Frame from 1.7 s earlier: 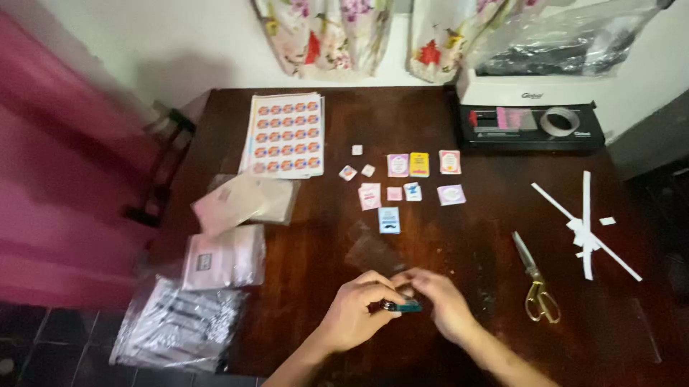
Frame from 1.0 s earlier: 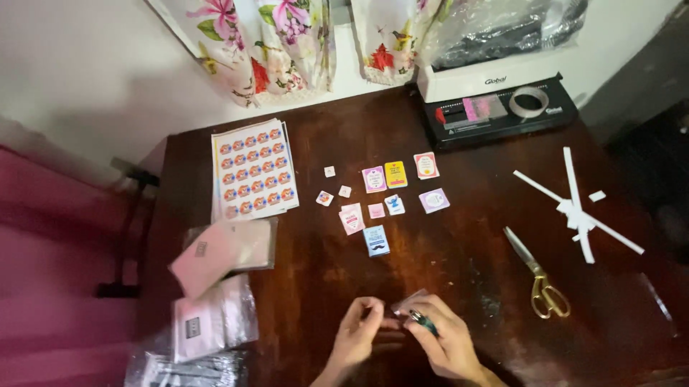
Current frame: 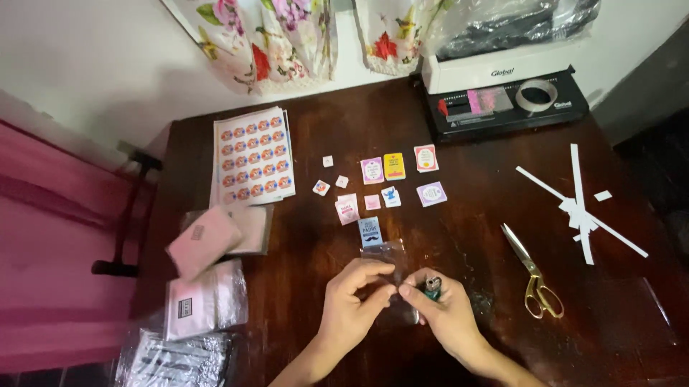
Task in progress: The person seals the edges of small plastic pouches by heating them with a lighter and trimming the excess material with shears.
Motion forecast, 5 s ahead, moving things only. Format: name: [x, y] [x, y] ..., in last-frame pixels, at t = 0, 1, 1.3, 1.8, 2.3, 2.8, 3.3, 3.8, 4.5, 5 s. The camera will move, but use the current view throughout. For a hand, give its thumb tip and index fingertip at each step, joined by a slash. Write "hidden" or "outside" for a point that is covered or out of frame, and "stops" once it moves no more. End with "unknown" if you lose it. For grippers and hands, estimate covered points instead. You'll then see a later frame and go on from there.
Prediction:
teal lighter: [433, 289] [427, 267] [427, 302] [436, 334] [434, 269] [435, 300] [454, 340] [495, 285] stops
small clear plastic pouch: [390, 279] [398, 285] [396, 285] [397, 281] [401, 295] [400, 291] [396, 284] [386, 273] [390, 295] [353, 289]
left hand: [394, 290]/[393, 271] [394, 302]/[399, 275] [392, 295]/[395, 267] [392, 294]/[395, 264] [396, 309]/[402, 277] [396, 303]/[400, 271] [393, 296]/[392, 260] [386, 285]/[356, 241] [385, 292]/[385, 285] [354, 296]/[356, 301]
right hand: [403, 290]/[404, 291] [425, 247]/[415, 266] [426, 277]/[412, 297] [436, 311]/[423, 326] [436, 247]/[428, 266] [435, 284]/[429, 295] [461, 315]/[442, 331] [443, 301]/[437, 278] [394, 291]/[393, 281] [437, 195]/[429, 173]

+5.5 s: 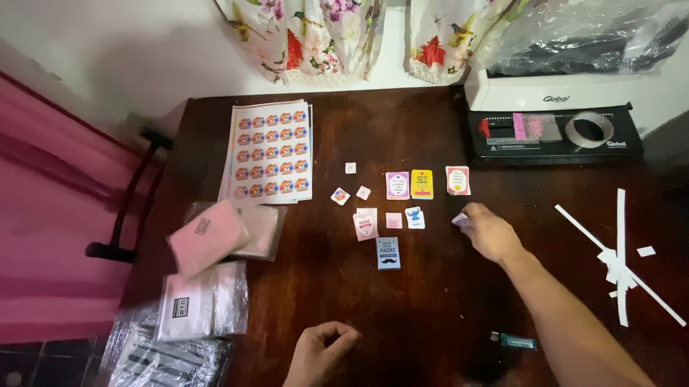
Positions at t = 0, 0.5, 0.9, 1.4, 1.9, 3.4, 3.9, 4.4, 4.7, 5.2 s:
small clear plastic pouch: [355, 328] [361, 325] [389, 343] [387, 386] outside outside outside outside outside outside
stack of purple cards: [462, 220] [465, 227] [457, 335] outside outside outside outside outside outside outside
left hand: [355, 334]/[356, 340] [354, 323]/[357, 329] [394, 333]/[393, 328] [388, 386]/[387, 373] outside/[384, 379] [390, 370]/[400, 362] [401, 377]/[404, 370] [406, 383]/[406, 369] [409, 386]/[407, 370] [408, 375]/[404, 356]
right hand: [462, 232]/[466, 217] [468, 233]/[470, 222] [462, 335]/[454, 299] [450, 380]/[436, 340] [458, 382]/[441, 338] outside/[437, 354] outside/[434, 360] outside/[418, 372] [442, 383]/[429, 342] [436, 381]/[429, 338]

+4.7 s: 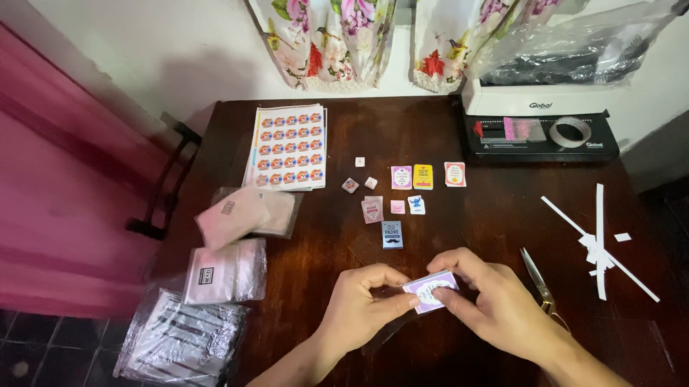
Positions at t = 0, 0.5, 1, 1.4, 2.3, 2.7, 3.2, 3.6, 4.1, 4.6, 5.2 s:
small clear plastic pouch: [388, 327] [389, 306] [388, 301] [386, 292] [402, 321] [399, 324] [403, 330] [404, 334] [401, 335] [396, 326] [395, 325]
stack of purple cards: [431, 291] [429, 282] [432, 295] [435, 317] [470, 299] [462, 298] [471, 295] [461, 295] [444, 302] stops
left hand: [413, 299]/[412, 290] [413, 291]/[409, 280] [411, 297]/[401, 287] [406, 324]/[403, 309] [417, 318]/[401, 306] [414, 315]/[403, 301] [413, 314]/[405, 303] [412, 321]/[406, 306] [414, 311]/[408, 304] [412, 309]/[411, 299] [416, 307]/[416, 291]
right hand: [440, 297]/[430, 269] [435, 284]/[430, 251] [449, 304]/[443, 287] [451, 327]/[454, 325] [479, 302]/[487, 292] [468, 303]/[476, 291] [479, 294]/[486, 286] [470, 296]/[473, 287] [452, 307]/[454, 296] [447, 305]/[443, 287] [448, 302]/[442, 282]

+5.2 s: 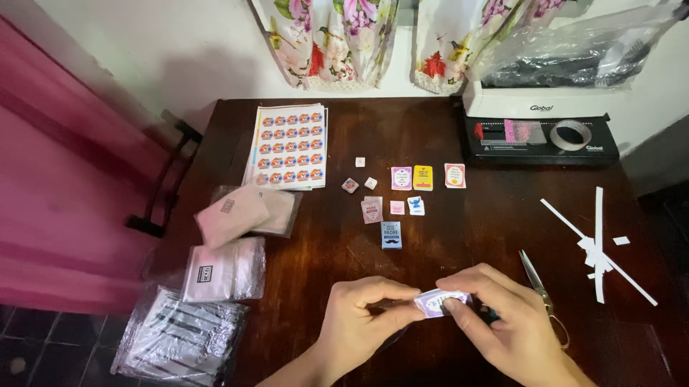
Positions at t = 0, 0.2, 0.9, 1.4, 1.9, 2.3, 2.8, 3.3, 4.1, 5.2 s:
small clear plastic pouch: [395, 327] [395, 318] [400, 318] [401, 316] [400, 319] [400, 318] [397, 311] [399, 317] [397, 297] [394, 302]
stack of purple cards: [441, 302] [441, 302] [443, 304] [445, 306] [442, 311] [441, 312] [437, 308] [470, 316] [461, 349] [438, 339]
left hand: [416, 309]/[417, 293] [412, 306]/[413, 285] [414, 305]/[411, 300] [416, 305]/[413, 297] [418, 309]/[414, 302] [418, 310]/[420, 298] [420, 311]/[415, 285] [408, 300]/[402, 280] [407, 303]/[396, 277] [415, 311]/[415, 282]
right hand: [449, 305]/[443, 284] [447, 303]/[444, 281] [449, 306]/[444, 287] [450, 307]/[446, 285] [447, 308]/[444, 294] [444, 310]/[439, 298] [440, 305]/[437, 289] [471, 303]/[472, 282] [457, 351]/[437, 298] [433, 336]/[406, 296]

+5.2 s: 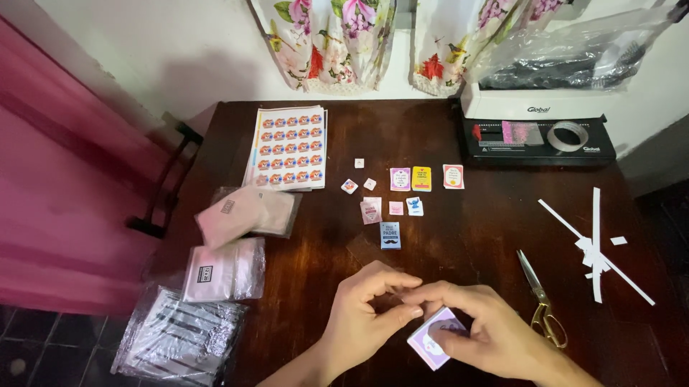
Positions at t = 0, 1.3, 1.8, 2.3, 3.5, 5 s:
small clear plastic pouch: [394, 302] [394, 291] [418, 288] [420, 292] [433, 309] [462, 274]
stack of purple cards: [437, 338] [437, 308] stops
gold-handled shears: [540, 298] [540, 298] [567, 307] [526, 343] [507, 333] [579, 296]
left hand: [415, 311]/[415, 282] [393, 291]/[398, 271] [412, 292]/[427, 276] [415, 298]/[430, 277] [428, 315]/[446, 295] [470, 274]/[499, 252]
right hand: [433, 336]/[406, 296] [510, 306]/[522, 301] [543, 344]/[561, 343] outside outside/[507, 384] [560, 333]/[563, 326]

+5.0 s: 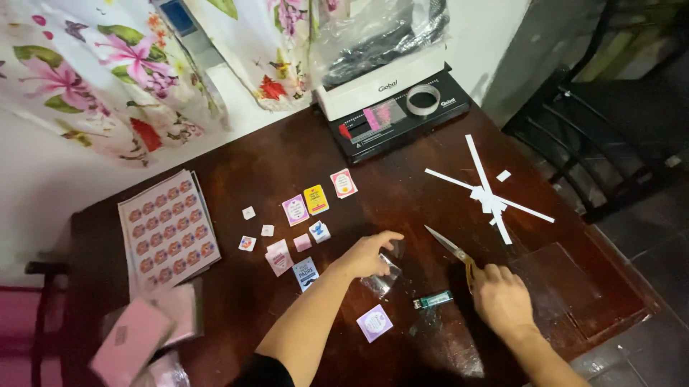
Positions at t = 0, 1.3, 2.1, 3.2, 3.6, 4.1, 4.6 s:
small clear plastic pouch: [379, 275] hidden outside outside outside outside outside
stack of purple cards: [375, 322] [365, 323] [343, 341] [326, 364] [329, 362] [325, 369] [321, 377]
gold-handled shears: [467, 260] [444, 282] stops
clear plastic offcut: [394, 248] [371, 260] stops
left hand: [385, 271]/[401, 237] outside [292, 379]/[289, 372] outside outside outside outside
right hand: [479, 286]/[480, 277] [374, 328]/[366, 316] [344, 349]/[339, 330] [326, 373]/[324, 355] [329, 370]/[327, 352] [325, 377]/[321, 360] [323, 386]/[300, 358]

